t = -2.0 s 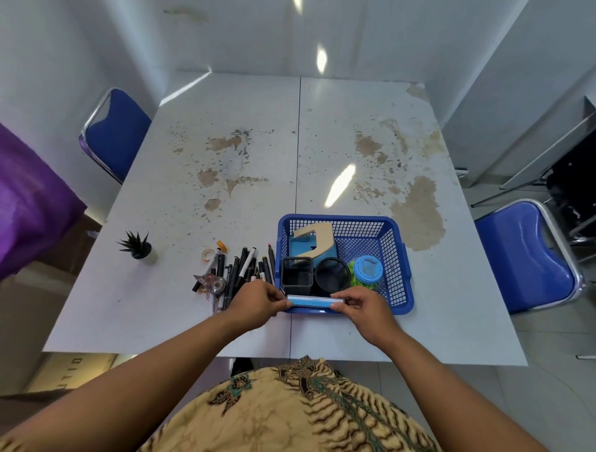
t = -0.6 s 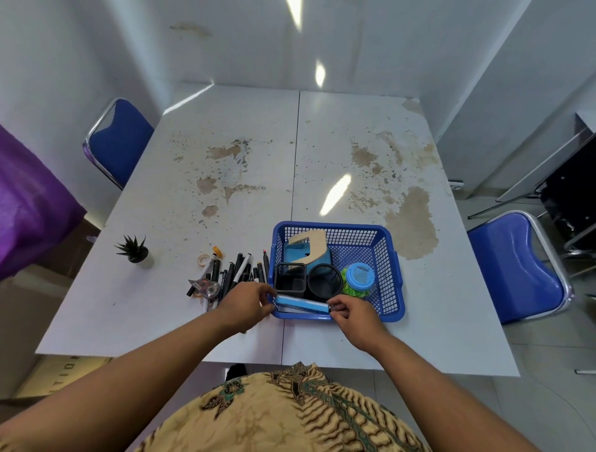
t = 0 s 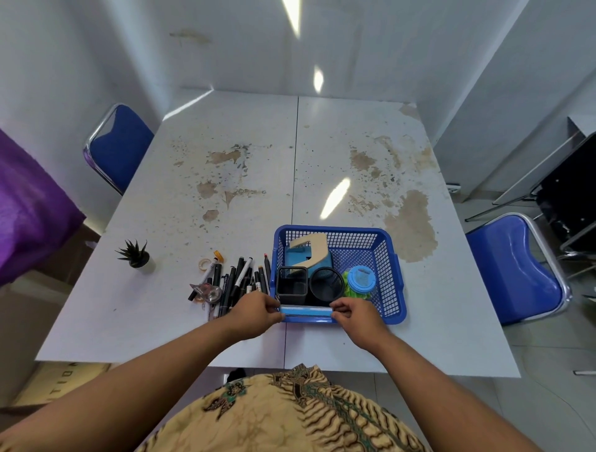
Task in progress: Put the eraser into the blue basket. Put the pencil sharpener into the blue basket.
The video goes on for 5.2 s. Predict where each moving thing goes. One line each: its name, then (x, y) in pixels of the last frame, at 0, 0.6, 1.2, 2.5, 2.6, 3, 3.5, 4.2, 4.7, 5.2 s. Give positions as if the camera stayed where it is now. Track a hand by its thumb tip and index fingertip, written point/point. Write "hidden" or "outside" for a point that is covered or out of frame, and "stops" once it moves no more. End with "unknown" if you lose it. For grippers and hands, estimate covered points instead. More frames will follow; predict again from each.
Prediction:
long blue and white eraser: (306, 312) (307, 312) (316, 311) (316, 311) (316, 311) (316, 311) (316, 311) (316, 311) (316, 311) (331, 313)
clear plastic sharpener: (207, 293) (207, 293) (207, 293) (208, 294) (209, 294) (208, 291) (228, 280) (312, 282) (360, 301) (368, 311)
left hand: (283, 314)/(279, 305) (276, 314)/(278, 311) (258, 313)/(261, 313) (211, 304)/(211, 282) (211, 304)/(212, 282) (211, 300)/(210, 282) (233, 292)/(229, 271) (309, 290)/(306, 279) (345, 310)/(345, 295) (341, 317)/(340, 299)
right hand: (334, 315)/(331, 308) (333, 309)/(333, 310) (298, 301)/(298, 302) (247, 286)/(240, 288) (247, 287)/(239, 288) (248, 288)/(239, 289) (236, 278)/(240, 271) (323, 287)/(322, 279) (374, 301)/(373, 296) (383, 312)/(381, 311)

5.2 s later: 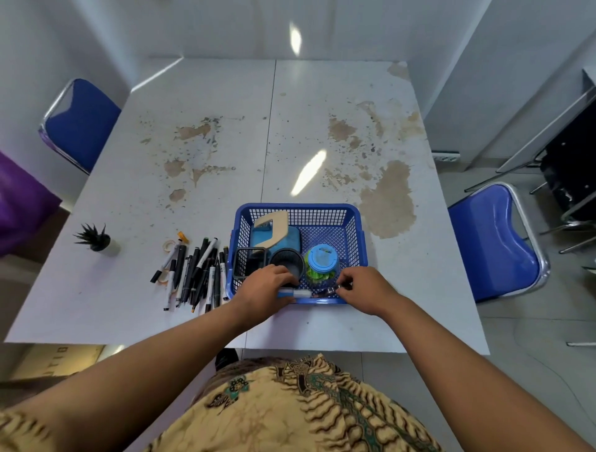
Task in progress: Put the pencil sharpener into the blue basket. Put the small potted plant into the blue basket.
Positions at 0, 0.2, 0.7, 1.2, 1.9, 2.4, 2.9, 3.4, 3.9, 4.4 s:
small potted plant: (99, 241) (99, 241) (99, 241) (99, 241) (99, 241) (98, 243) (103, 239) (145, 242) (198, 241) (284, 247)
left hand: (297, 299)/(297, 280) (297, 299)/(296, 283) (298, 298)/(296, 287) (293, 301)/(291, 291) (192, 267)/(189, 266) (96, 252)/(78, 228) (98, 240)/(93, 230) (129, 241)/(126, 225) (190, 248)/(187, 220) (258, 279)/(239, 223)
right hand: (342, 292)/(340, 291) (340, 292)/(335, 290) (342, 294)/(332, 293) (330, 293)/(329, 296) (209, 265)/(218, 269) (134, 247)/(136, 246) (121, 251)/(131, 229) (137, 259)/(149, 226) (197, 259)/(199, 236) (270, 260)/(287, 240)

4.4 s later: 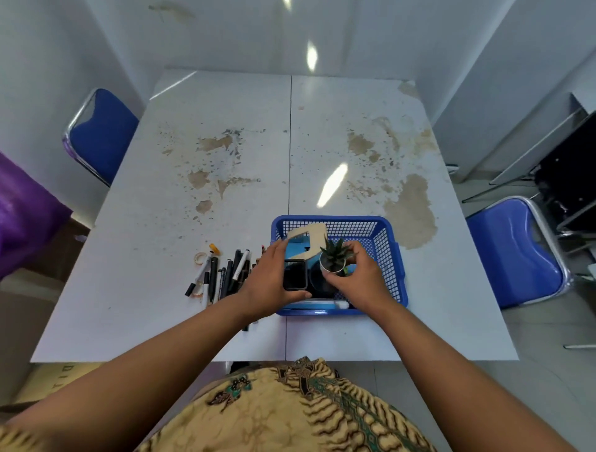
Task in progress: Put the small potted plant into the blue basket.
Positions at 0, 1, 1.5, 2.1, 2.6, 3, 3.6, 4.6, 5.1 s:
small potted plant: (333, 260) (394, 282) (383, 289) stops
left hand: (313, 292)/(289, 236) (309, 310)/(274, 260) (310, 309)/(275, 256) (307, 309)/(273, 256) (307, 309)/(272, 257) (307, 309)/(273, 257) (307, 308)/(272, 257) (307, 310)/(276, 258) (276, 289)/(262, 269)
right hand: (322, 273)/(337, 253) (387, 299)/(398, 269) (379, 303)/(385, 279) (392, 303)/(387, 274) (372, 281)/(370, 253) (363, 291)/(364, 265) (362, 296)/(366, 269) (362, 293)/(365, 255) (317, 261)/(319, 241)

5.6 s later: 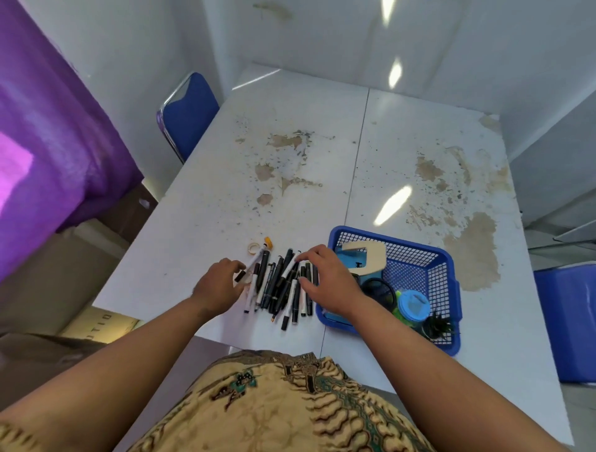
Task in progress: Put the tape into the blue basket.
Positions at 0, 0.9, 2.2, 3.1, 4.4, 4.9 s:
small yellow tape roll: (239, 279) (240, 276) (259, 285) (342, 297) (390, 333) (390, 333)
left hand: (245, 281)/(244, 269) (242, 281)/(246, 267) (259, 284)/(249, 289) (344, 303)/(336, 287) (332, 322)/(327, 269) (312, 314)/(312, 284)
right hand: (300, 278)/(297, 260) (281, 293)/(280, 277) (305, 304)/(295, 289) (347, 304)/(346, 296) (399, 337)/(395, 329) (370, 308)/(370, 311)

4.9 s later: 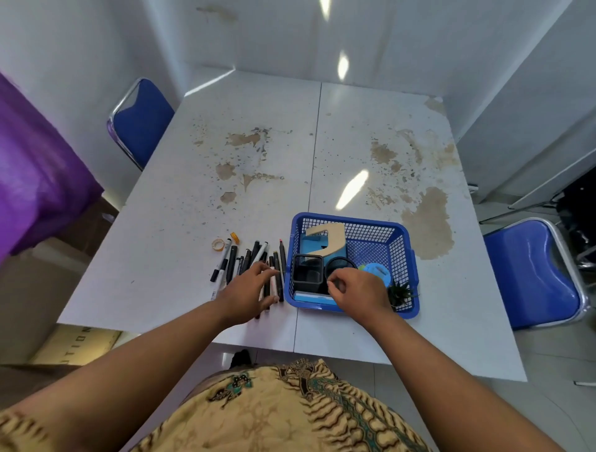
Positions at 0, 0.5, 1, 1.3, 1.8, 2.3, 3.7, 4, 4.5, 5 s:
small yellow tape roll: hidden hidden hidden (220, 284) (223, 292) (223, 288) (367, 307) stops
left hand: (279, 297)/(277, 269) (226, 285)/(225, 279) (221, 289)/(220, 285) (224, 291)/(220, 290) (224, 294)/(220, 294) (224, 289)/(220, 290) (309, 303)/(305, 250) (305, 303)/(303, 254) (299, 297)/(302, 258) (272, 280)/(279, 263)
right hand: (331, 282)/(332, 285) (276, 274)/(277, 277) (279, 283)/(273, 285) (279, 285)/(273, 287) (278, 286)/(270, 287) (276, 287)/(271, 288) (373, 304)/(370, 304) (374, 302)/(370, 305) (370, 301)/(375, 309) (295, 278)/(297, 278)

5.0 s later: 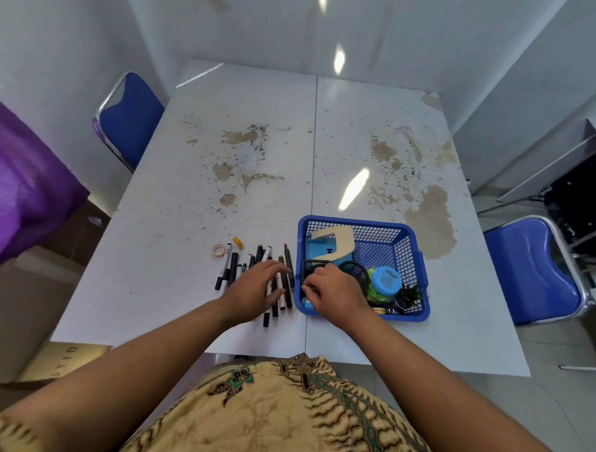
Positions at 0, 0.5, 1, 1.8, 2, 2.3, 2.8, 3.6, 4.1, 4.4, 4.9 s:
small yellow tape roll: (219, 250) (218, 250) (219, 252) (225, 257) (265, 259) (310, 269) (393, 290) (393, 311) hidden hidden hidden
left hand: (284, 289)/(289, 271) (214, 261)/(214, 243) (220, 253)/(219, 246) (230, 260)/(222, 259) (267, 260)/(261, 258) (312, 271)/(307, 271) (319, 317)/(304, 259) (319, 318)/(306, 261) (317, 317)/(306, 260) (304, 309)/(306, 258) (259, 278)/(257, 256)
right hand: (308, 286)/(309, 286) (281, 281)/(274, 268) (281, 283)/(277, 274) (281, 282)/(273, 270) (281, 277)/(278, 256) (314, 276)/(311, 271) (397, 297)/(397, 287) (393, 309)/(388, 305) (391, 307)/(383, 305) (352, 297)/(355, 304) (298, 277)/(287, 262)

